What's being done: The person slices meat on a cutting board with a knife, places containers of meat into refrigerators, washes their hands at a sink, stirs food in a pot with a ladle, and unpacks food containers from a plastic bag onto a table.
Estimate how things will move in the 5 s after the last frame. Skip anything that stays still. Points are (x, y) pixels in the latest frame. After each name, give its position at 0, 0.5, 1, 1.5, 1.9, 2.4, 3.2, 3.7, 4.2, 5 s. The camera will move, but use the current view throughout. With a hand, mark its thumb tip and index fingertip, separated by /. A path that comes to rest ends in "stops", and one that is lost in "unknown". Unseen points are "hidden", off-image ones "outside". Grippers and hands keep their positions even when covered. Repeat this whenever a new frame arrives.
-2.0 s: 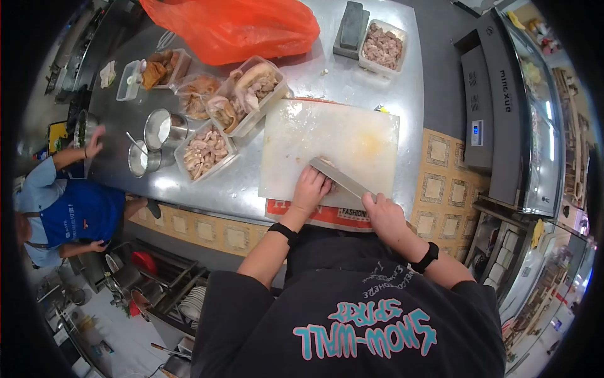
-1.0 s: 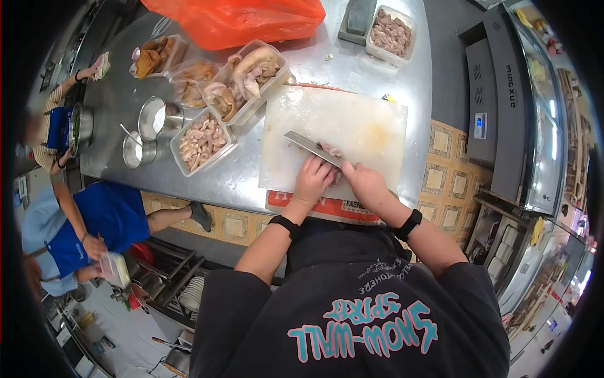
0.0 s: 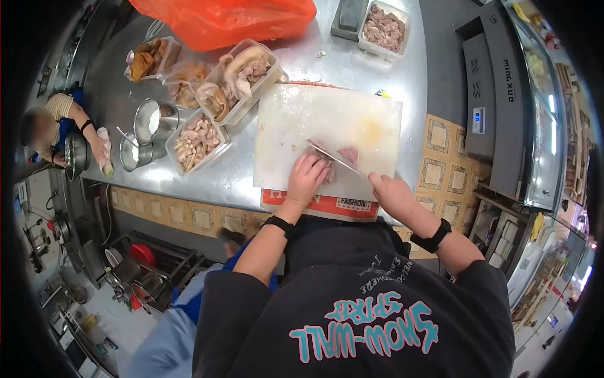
cleaver with wooden handle: (341, 161) (318, 152) (329, 166) (337, 158) (306, 151) (315, 159) (307, 156) (303, 156) (330, 172) (303, 160)
piece of pinkish-brown meat: (325, 168) (317, 157) (320, 163) (325, 161) (327, 157) stops
right hand: (379, 190)/(377, 182) (350, 175)/(340, 157) (370, 191)/(363, 183) (370, 182)/(367, 174) (344, 176)/(342, 169) (352, 185)/(349, 179) (345, 181)/(343, 175) (342, 180)/(338, 172) (367, 194)/(364, 186) (342, 182)/(339, 174)

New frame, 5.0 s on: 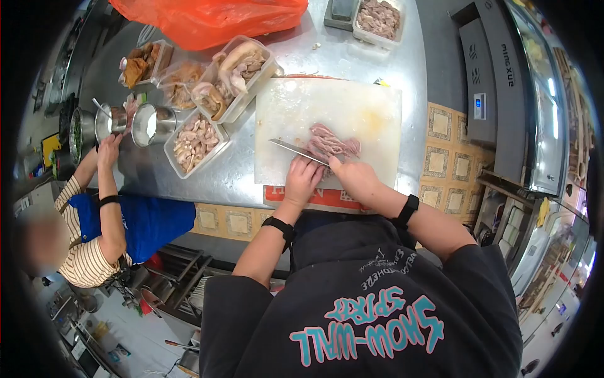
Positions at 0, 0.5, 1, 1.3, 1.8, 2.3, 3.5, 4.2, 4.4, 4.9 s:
cleaver with wooden handle: (304, 154) (326, 166) (335, 164) (304, 156) (325, 170) (339, 168) (329, 167) (323, 166) (358, 145) (343, 149)
piece of pinkish-brown meat: (329, 147) (333, 152) (331, 153) (329, 150) (330, 153) (332, 152) (332, 153) (333, 152) (333, 152) (347, 150)
left hand: (322, 168)/(319, 161) (321, 172)/(318, 164) (321, 176)/(319, 167) (320, 173)/(318, 164) (320, 175)/(316, 168) (321, 178)/(321, 170) (314, 177)/(315, 172) (310, 185)/(312, 178) (314, 186)/(311, 165) (357, 153)/(344, 128)
right hand: (345, 174)/(341, 166) (364, 187)/(360, 178) (378, 190)/(374, 181) (345, 179)/(342, 171) (363, 192)/(360, 184) (379, 193)/(377, 186) (367, 188)/(364, 179) (357, 185)/(359, 178) (383, 176)/(387, 175) (360, 180)/(364, 181)

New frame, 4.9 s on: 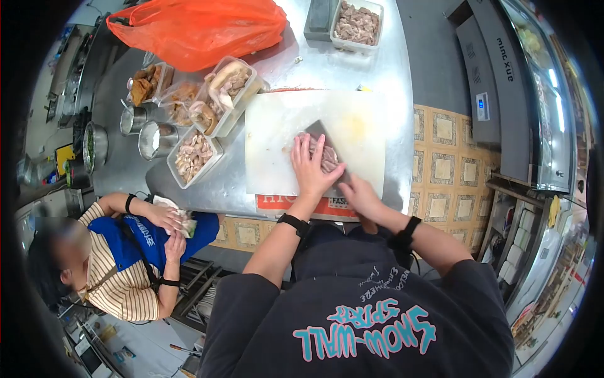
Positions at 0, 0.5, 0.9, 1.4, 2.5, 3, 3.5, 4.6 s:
cleaver with wooden handle: (329, 157) (322, 120) (373, 51) (338, 139) (330, 145) (330, 145) (330, 145) hidden
piece of pinkish-brown meat: (323, 156) (321, 105) (373, 2) (362, 11) hidden hidden hidden hidden
plastic container of dark sliced meat: (357, 26) (357, 26) (357, 26) (357, 26) (384, 39) (484, 173) (523, 199) hidden
plastic container of pale meat strips: (193, 158) (193, 158) (193, 158) (193, 158) (194, 157) hidden hidden (511, 18)
left hand: (337, 159)/(321, 136) (333, 118)/(326, 97) (374, 19)/(374, 14) (280, 24)/(284, 23) (200, 179)/(210, 178) (224, 155)/(224, 141) (404, 111)/(386, 88) outside
right hand: (342, 185)/(347, 187) (334, 154)/(333, 157) (379, 46)/(380, 49) (369, 163)/(371, 151) (404, 58)/(397, 64) (498, 202)/(489, 202) (524, 221)/(519, 219) unknown

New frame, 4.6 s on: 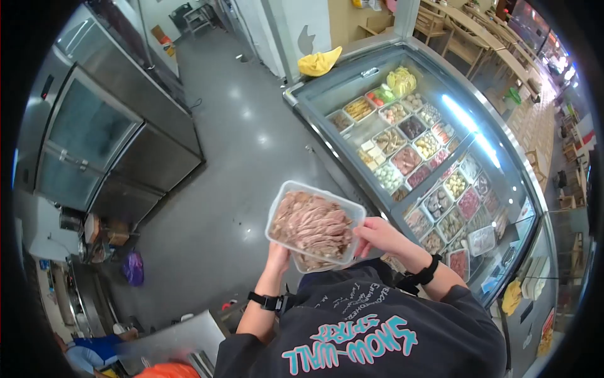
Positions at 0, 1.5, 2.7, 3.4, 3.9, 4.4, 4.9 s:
plastic container of dark sliced meat: (315, 223) (323, 100) (404, 125) (416, 140) stops
plastic container of pale meat strips: (316, 260) (344, 83) (370, 99) (379, 112) (376, 112) (376, 120) (374, 127)
sliding glass lid of display fridge: (392, 128) (422, 112) (456, 148) stops
left hand: (289, 227)/(290, 217) (319, 91)/(325, 93) (354, 101)/(357, 100) (369, 115)/(368, 113) (349, 111)/(353, 111) (348, 112)/(353, 112) (353, 103)/(351, 101)
right hand: (356, 231)/(351, 236) (391, 97)/(392, 90) (403, 134)/(400, 136) (374, 128)/(369, 131) (369, 126)/(366, 126) (366, 134)/(366, 136) (363, 138)/(359, 138)

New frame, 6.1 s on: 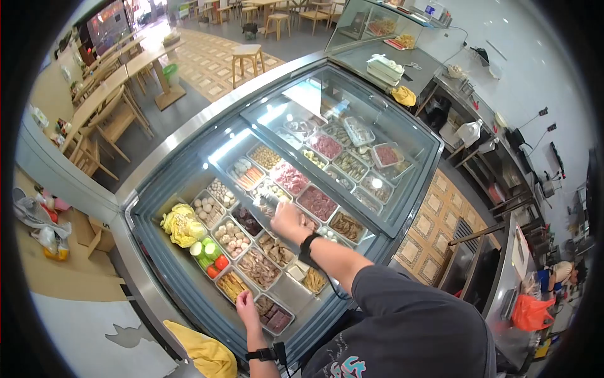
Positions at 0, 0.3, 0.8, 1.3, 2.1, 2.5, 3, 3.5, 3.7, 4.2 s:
large plastic container of whole meat pieces: hidden hidden (528, 285) (528, 285) (528, 285) (532, 281) (539, 275) (503, 347) outside outside
sliding glass lid of display fridge: (316, 184) (287, 221) (277, 253) (277, 253) (277, 253) (277, 253) (277, 253) (277, 253) (277, 253) hidden
left hand: (248, 294)/(248, 292) (224, 258)/(219, 259) unknown
right hand: (276, 218)/(281, 209) (336, 244)/(340, 244) unknown

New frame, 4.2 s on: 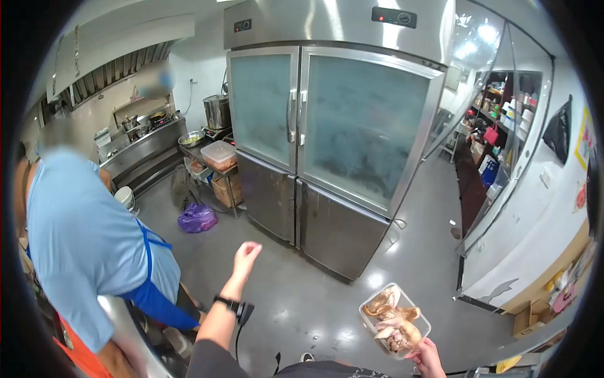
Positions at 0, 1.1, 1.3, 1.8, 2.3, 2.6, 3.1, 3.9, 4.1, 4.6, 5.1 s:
large plastic container of whole meat pieces: (394, 321) (304, 164) (275, 147) (273, 129) (295, 118) (297, 120) (273, 104) hidden hidden hidden hidden
frosted glass refrigerator door: (263, 107) (251, 108) (212, 109) (182, 113) (192, 109) (192, 109) (189, 109) (232, 123) (214, 118) (212, 132) (246, 122)
left hand: (260, 247)/(258, 247) (259, 135)/(257, 131) (213, 145)/(212, 148) (173, 150)/(174, 153) (175, 146)/(172, 152) (176, 145)/(174, 151) (175, 144)/(176, 147) (210, 142)/(213, 146) (183, 142)/(188, 145) (170, 145)/(175, 147) (222, 142)/(227, 142)
right hand: (416, 344)/(414, 341) (327, 186)/(327, 185) (297, 166)/(296, 167) (280, 138)/(280, 139) (296, 131)/(298, 132) (298, 127)/(298, 129) (244, 160)/(243, 164) (281, 214)/(281, 217) (258, 197)/(259, 200) (216, 181)/(217, 184) (255, 188)/(258, 190)

